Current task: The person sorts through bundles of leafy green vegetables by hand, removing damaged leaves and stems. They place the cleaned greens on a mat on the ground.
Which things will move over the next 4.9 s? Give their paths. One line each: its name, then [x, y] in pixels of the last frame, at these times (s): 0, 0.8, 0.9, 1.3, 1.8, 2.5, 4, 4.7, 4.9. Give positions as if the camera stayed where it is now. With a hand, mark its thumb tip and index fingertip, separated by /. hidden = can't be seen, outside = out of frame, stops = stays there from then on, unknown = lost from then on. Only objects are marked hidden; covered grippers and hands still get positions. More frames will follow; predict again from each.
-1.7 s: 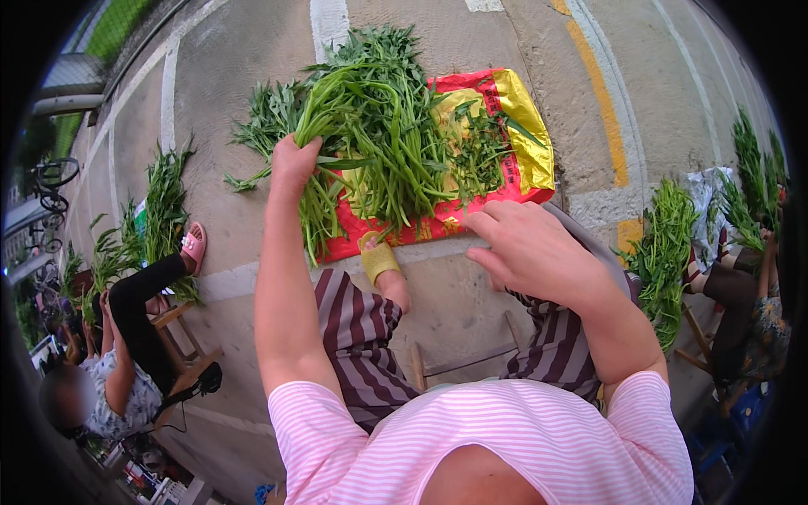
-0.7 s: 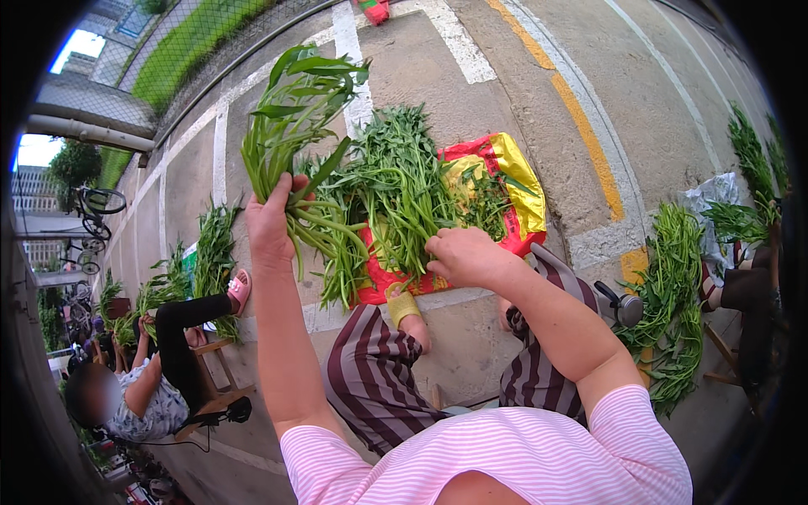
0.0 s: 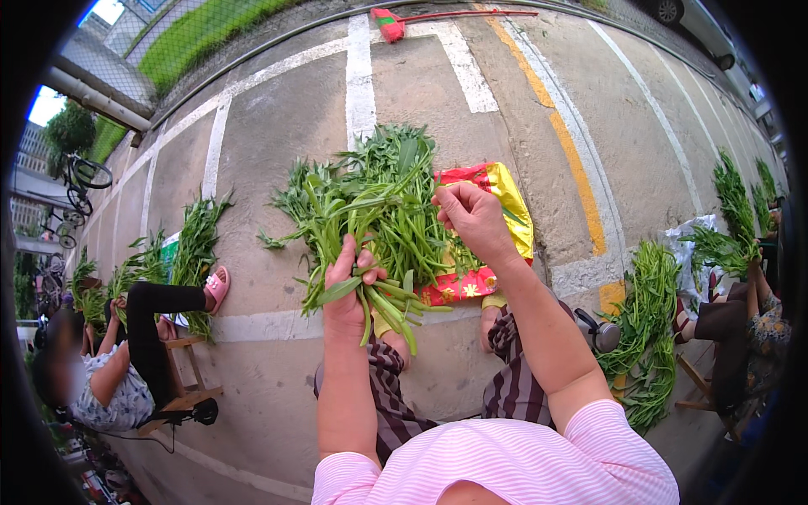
bunch of water spinach: [351, 230] [346, 228] [347, 228] [352, 225] [356, 230] [353, 224] [375, 221] [352, 222] [348, 223]
left hand: [343, 238]/[361, 240] [364, 224]/[368, 226] [370, 224]/[367, 224] [378, 226]/[364, 219] [383, 227]/[385, 227] [363, 223]/[372, 220] [364, 227]/[387, 231] [346, 225]/[366, 224] [344, 224]/[363, 224]
right hand: [438, 192]/[437, 204] [408, 204]/[407, 199] [403, 213]/[402, 209] [397, 239]/[396, 230] [401, 228]/[400, 229] [451, 185]/[455, 194] [404, 215]/[406, 200] [405, 218]/[397, 226] [403, 230]/[399, 233]

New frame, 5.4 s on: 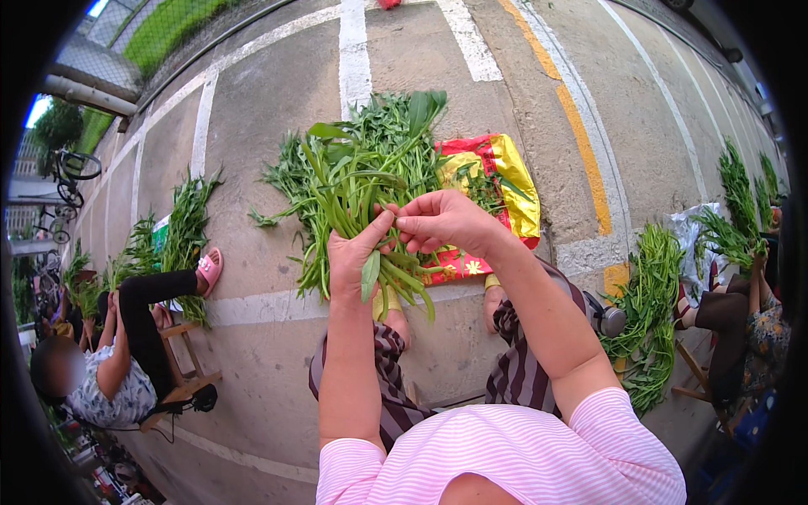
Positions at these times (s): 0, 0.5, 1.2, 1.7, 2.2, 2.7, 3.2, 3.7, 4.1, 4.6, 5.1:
bunch of water spinach: [353, 206] [346, 207] [353, 206] [340, 212] [347, 210] [357, 209] [379, 207] [355, 208] [353, 213] [365, 208] [368, 204]
left hand: [386, 213]/[378, 206] [374, 208]/[362, 205] [386, 214]/[375, 208] [363, 204]/[360, 198] [363, 206]/[364, 203] [381, 210]/[379, 206] [406, 228]/[396, 215] [354, 205]/[370, 203] [346, 202]/[370, 201] [393, 224]/[380, 196] [405, 240]/[390, 200]
right hand: [400, 218]/[396, 223] [402, 217]/[399, 223] [410, 208]/[406, 211] [460, 174]/[462, 171] [455, 173]/[448, 149] [438, 188]/[438, 182] [438, 177]/[439, 177] [472, 174]/[481, 173] [415, 206]/[414, 201] [399, 222]/[397, 205] [410, 205]/[410, 201]

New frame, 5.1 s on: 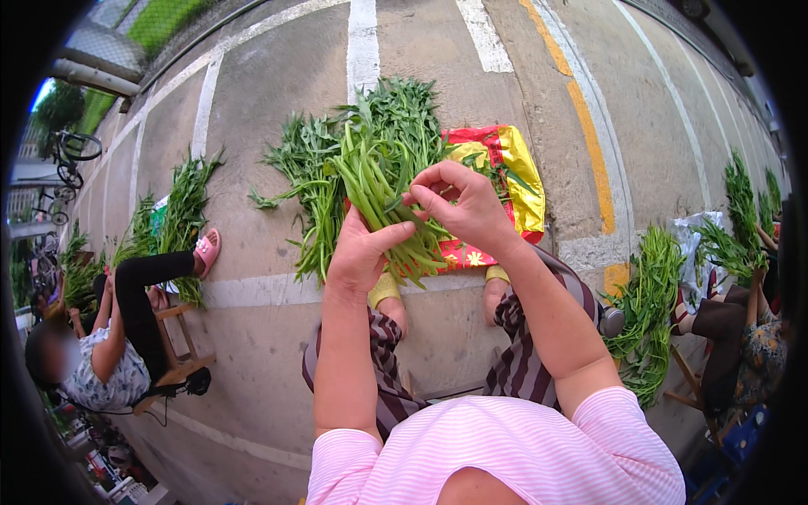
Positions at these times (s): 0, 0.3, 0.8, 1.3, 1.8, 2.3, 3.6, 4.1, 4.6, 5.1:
bunch of water spinach: [374, 189] [380, 183] [407, 180] [441, 169] [442, 154] [432, 154] [386, 178] [375, 180] [341, 200] [322, 203]
left hand: [410, 228]/[396, 186] [414, 224]/[402, 192] [395, 224]/[402, 180] [458, 227]/[399, 174] [394, 202]/[418, 201] [458, 255]/[444, 236] [415, 223]/[404, 221] [404, 213]/[400, 207] [375, 196]/[374, 204] [350, 195]/[348, 202]
right hand: [417, 192]/[417, 188] [415, 184]/[413, 184] [424, 171]/[415, 190] [451, 162]/[441, 165] [464, 164]/[451, 180] [445, 169]/[428, 162] [418, 182]/[443, 140] [445, 161]/[444, 157] [466, 144]/[460, 142] [469, 142]/[462, 138]

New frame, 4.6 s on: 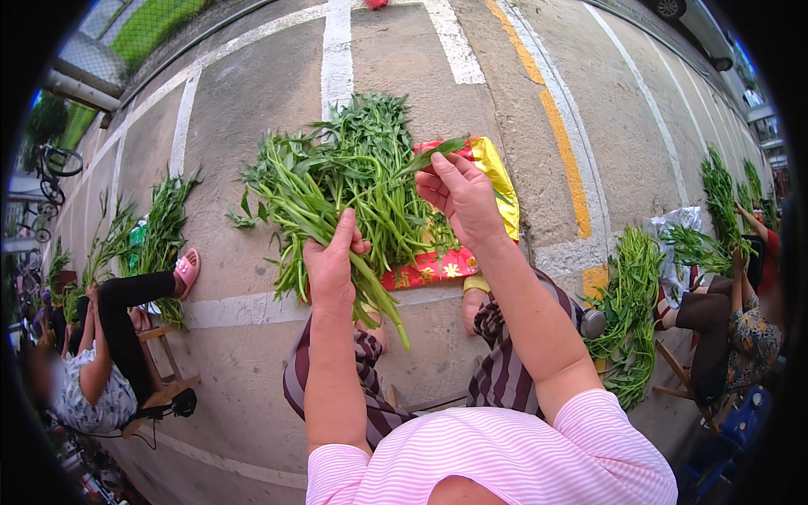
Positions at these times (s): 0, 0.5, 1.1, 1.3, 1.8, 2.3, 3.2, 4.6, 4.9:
bunch of water spinach: [316, 217] [298, 221] [291, 224] [299, 219] [315, 225] [319, 228] [341, 210] stops
left hand: [349, 213]/[348, 220] [324, 212]/[323, 219] [322, 213]/[322, 222] [329, 213]/[329, 224] [334, 208]/[341, 216] [330, 204]/[339, 215] [356, 228]/[352, 191] [351, 225]/[345, 207] [352, 223]/[341, 206]
right hand: [437, 158]/[431, 156] [440, 156]/[433, 152] [444, 180]/[447, 174] [452, 163]/[450, 164] [472, 144]/[467, 159] [376, 248]/[378, 235] [390, 210]/[374, 239] [384, 233]/[369, 234] [389, 220]/[375, 226]

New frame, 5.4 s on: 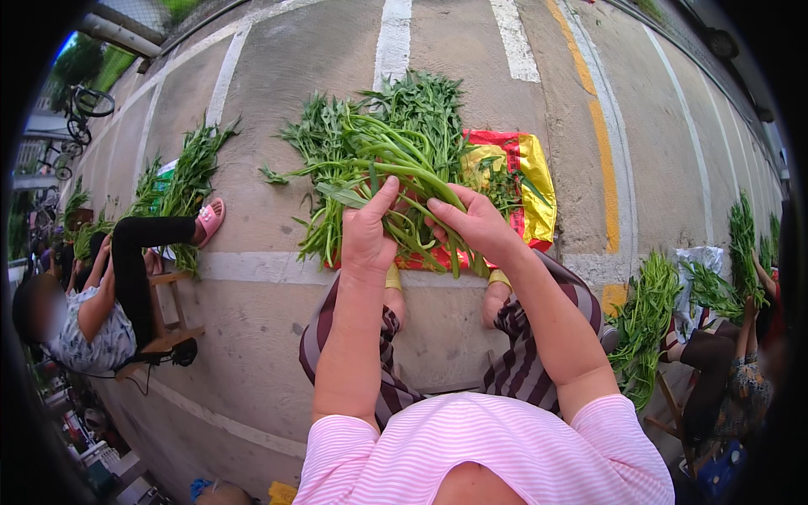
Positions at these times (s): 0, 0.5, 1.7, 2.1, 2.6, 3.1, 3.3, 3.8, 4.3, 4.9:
bunch of water spinach: [394, 167] [396, 163] [373, 181] [388, 200] [371, 158] [428, 171] [417, 158] [423, 173] [350, 146] [395, 182]
left hand: [391, 182]/[389, 167] [397, 180]/[384, 155] [347, 164]/[402, 159] [364, 164]/[402, 170] [411, 187]/[403, 173] [394, 207]/[398, 172] [392, 204]/[392, 167] [377, 208]/[392, 165] [363, 186]/[351, 168] [424, 187]/[413, 176]
right hand: [431, 203]/[421, 202] [412, 231]/[410, 206] [414, 266]/[403, 241] [413, 266]/[405, 242] [430, 258]/[428, 215] [495, 156]/[481, 151] [494, 153]/[482, 146] [525, 134]/[518, 140] [514, 141]/[507, 136] [429, 205]/[430, 200]

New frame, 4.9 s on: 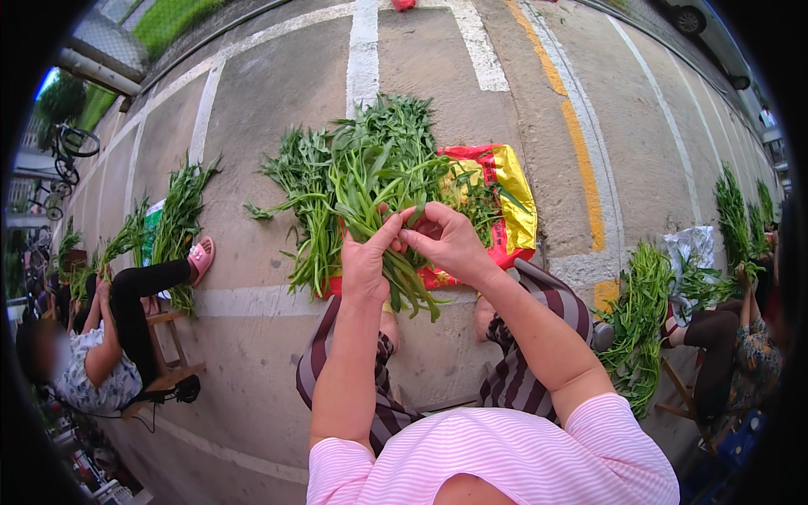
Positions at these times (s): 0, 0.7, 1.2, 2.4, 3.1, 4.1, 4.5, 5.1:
bunch of water spinach: [369, 215] [343, 223] [352, 224] [346, 221] [346, 221] [347, 223] [376, 223] [381, 221]
left hand: [396, 216]/[386, 206] [363, 213]/[353, 204] [365, 216]/[361, 204] [358, 213]/[348, 204] [370, 217]/[361, 203] [368, 219]/[359, 205] [399, 229]/[385, 219] [403, 227]/[392, 211]
right hand: [403, 233]/[404, 227] [410, 231]/[408, 208] [402, 241]/[401, 231] [411, 226]/[409, 223] [438, 202]/[434, 205] [418, 220]/[415, 216] [410, 241]/[406, 236] [422, 226]/[416, 233]

